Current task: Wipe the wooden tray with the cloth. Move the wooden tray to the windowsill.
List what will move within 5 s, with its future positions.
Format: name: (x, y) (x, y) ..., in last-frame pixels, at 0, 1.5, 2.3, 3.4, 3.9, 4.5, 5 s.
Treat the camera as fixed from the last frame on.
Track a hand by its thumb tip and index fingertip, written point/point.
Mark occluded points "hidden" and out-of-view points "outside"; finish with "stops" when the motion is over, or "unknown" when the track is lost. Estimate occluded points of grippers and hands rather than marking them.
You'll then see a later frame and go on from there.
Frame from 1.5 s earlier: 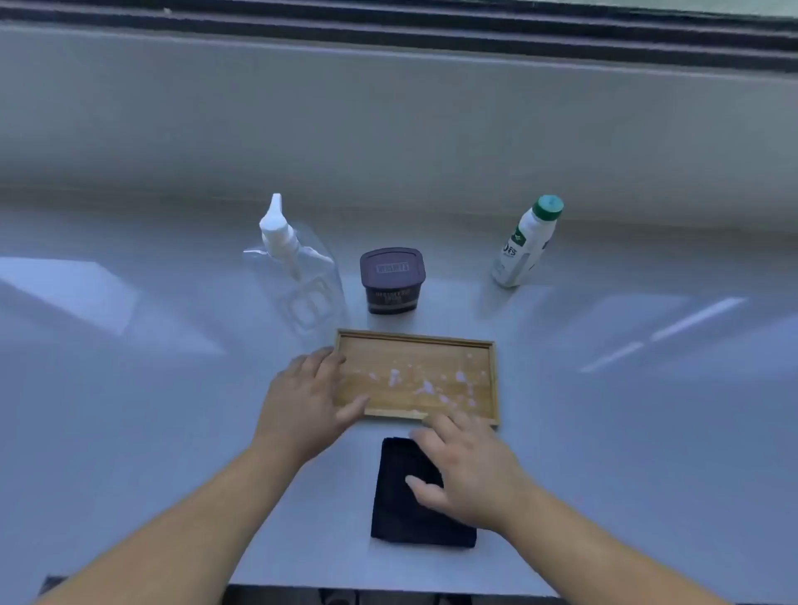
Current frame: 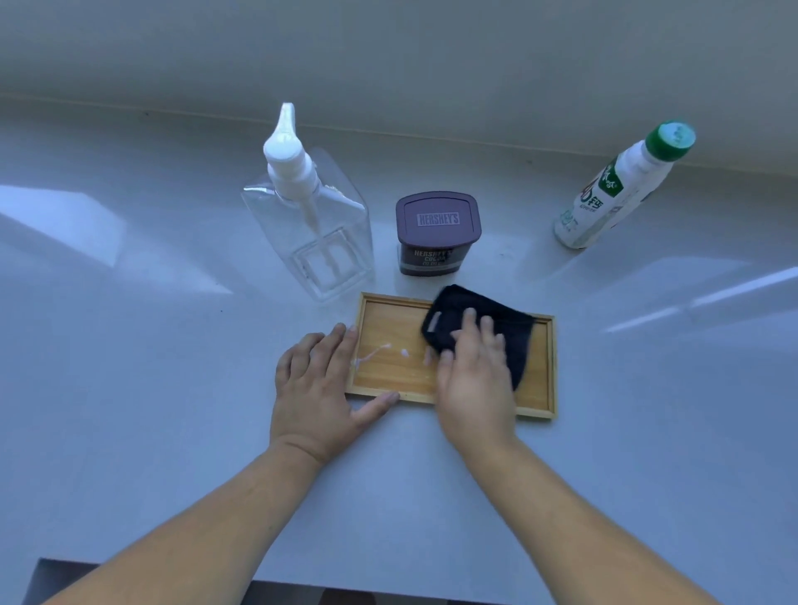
wooden tray: (451, 357) (451, 357) (451, 357) (451, 357) (451, 357) (448, 342) (572, 371)
black cloth: (479, 334) (383, 352) (515, 354) (499, 345) (422, 479) (441, 489) (441, 489)
left hand: (391, 389)/(346, 333) (358, 384)/(338, 325) (391, 386)/(340, 328) (390, 383)/(340, 328) (390, 382)/(339, 330) (362, 329)/(353, 308) (490, 360)/(484, 330)
right hand: (449, 357)/(466, 323) (364, 388)/(355, 373) (515, 363)/(505, 348) (477, 379)/(472, 355) (398, 568)/(405, 524) (582, 321)/(555, 322) outside/(717, 369)

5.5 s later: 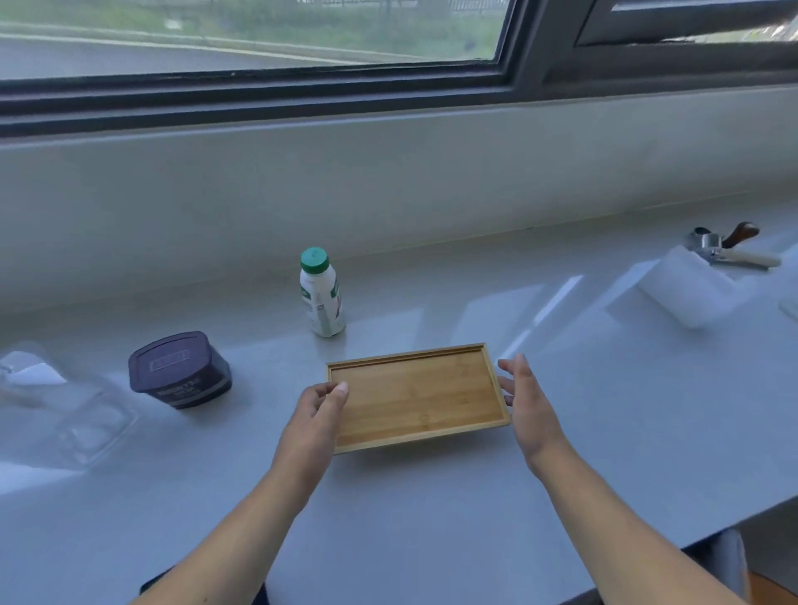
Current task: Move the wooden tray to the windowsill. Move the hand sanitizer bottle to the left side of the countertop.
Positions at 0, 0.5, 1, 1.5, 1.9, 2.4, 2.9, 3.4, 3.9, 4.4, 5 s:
wooden tray: (418, 397) (454, 322) (444, 280) (430, 268) stops
clear pump sanitizer bottle: (56, 414) (56, 414) (56, 414) (56, 414) (56, 414) (56, 414) (56, 414) (56, 414) (67, 395) outside hidden
left hand: (340, 383)/(343, 387) (407, 303)/(397, 316) (411, 258)/(398, 275) (396, 237)/(383, 261) (396, 230)/(384, 254) (430, 267)/(404, 264) (290, 407)/(265, 382) outside (26, 426)/outside outside unknown
right hand: (521, 353)/(492, 361) (543, 273)/(515, 292) (519, 226)/(497, 246) (502, 218)/(482, 239) (501, 212)/(482, 232) (481, 275)/(488, 264) (346, 382)/(360, 350) (67, 469)/(110, 416) (90, 426)/(131, 392) outside unknown

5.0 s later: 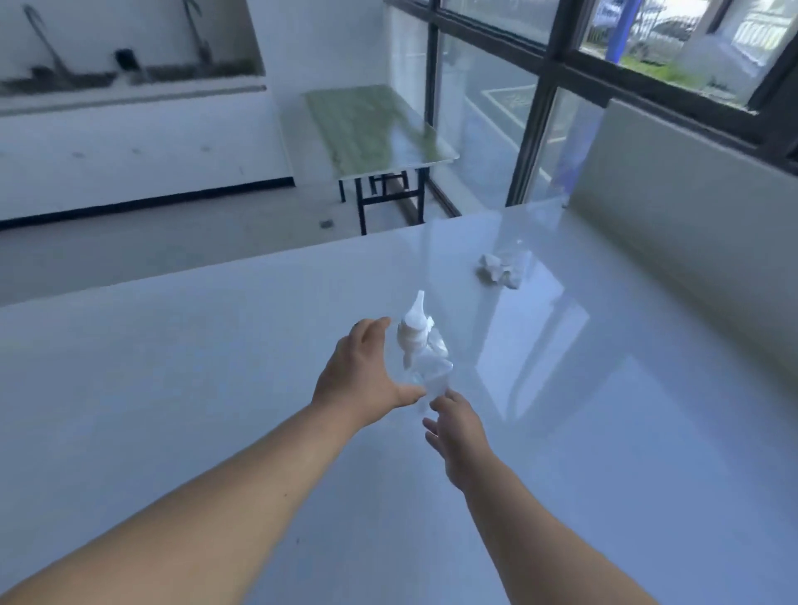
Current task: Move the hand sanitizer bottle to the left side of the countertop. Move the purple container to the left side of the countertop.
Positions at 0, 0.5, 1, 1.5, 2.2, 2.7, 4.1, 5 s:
clear pump sanitizer bottle: (421, 359) (200, 378) (194, 399) (189, 404) stops
purple container: outside outside outside outside outside outside (716, 500) (341, 407)
left hand: (427, 387)/(384, 313) (191, 398)/(136, 346) (185, 422)/(126, 369) (316, 468)/(293, 447) outside outside outside/(755, 484) (347, 427)/(328, 385)
right hand: (436, 414)/(426, 404) (223, 417)/(215, 406) (221, 435)/(234, 413) (385, 426)/(401, 402) outside outside (763, 561)/(738, 537) (355, 436)/(341, 425)

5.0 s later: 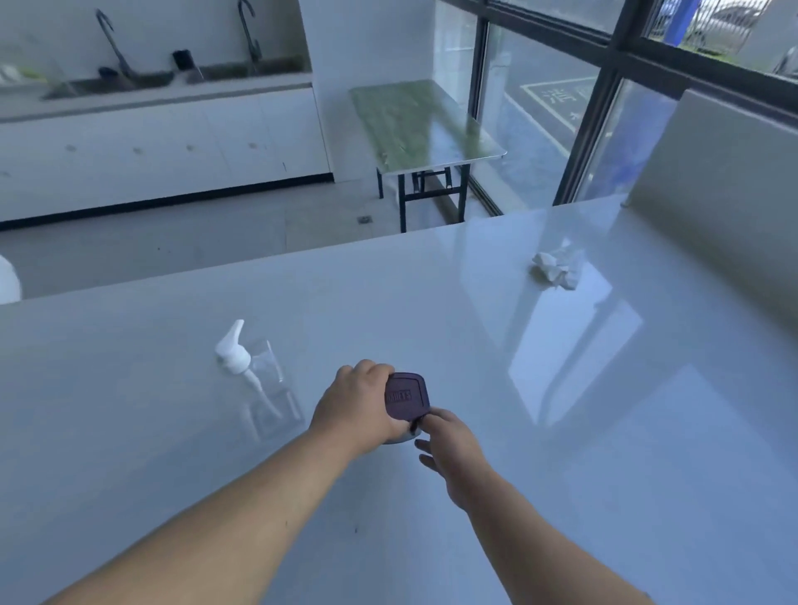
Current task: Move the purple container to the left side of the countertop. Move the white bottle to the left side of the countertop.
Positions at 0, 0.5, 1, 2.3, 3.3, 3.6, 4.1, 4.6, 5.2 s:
purple container: (403, 402) (335, 414) (341, 423) hidden hidden hidden hidden hidden (336, 429)
white bottle with green cap: hidden hidden hidden hidden hidden outside outside outside (596, 421)
left hand: (419, 422)/(395, 379) (345, 430)/(328, 394) (347, 438)/(331, 393) outside unknown
right hand: (422, 431)/(407, 420) (357, 445)/(341, 440) (365, 439)/(362, 423) outside unknown

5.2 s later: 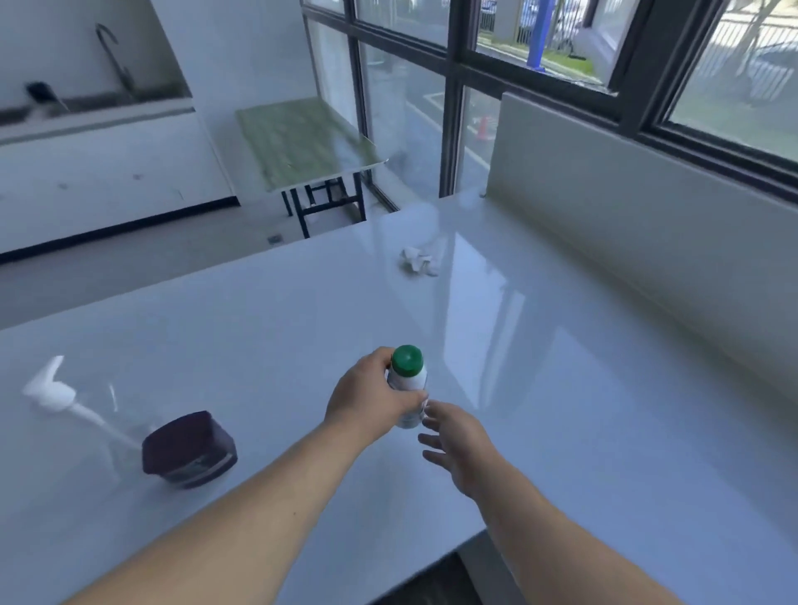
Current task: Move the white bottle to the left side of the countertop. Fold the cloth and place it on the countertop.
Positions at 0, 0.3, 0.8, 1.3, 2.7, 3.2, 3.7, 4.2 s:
white bottle with green cap: (408, 385) (299, 376) (204, 365) (187, 373) hidden hidden hidden hidden
left hand: (425, 393)/(409, 362) (322, 380)/(307, 355) (229, 370)/(216, 350) (214, 379)/(200, 360) outside outside outside outside
right hand: (423, 408)/(421, 413) (329, 400)/(328, 402) (242, 390)/(243, 392) (225, 395)/(226, 399) outside outside outside outside

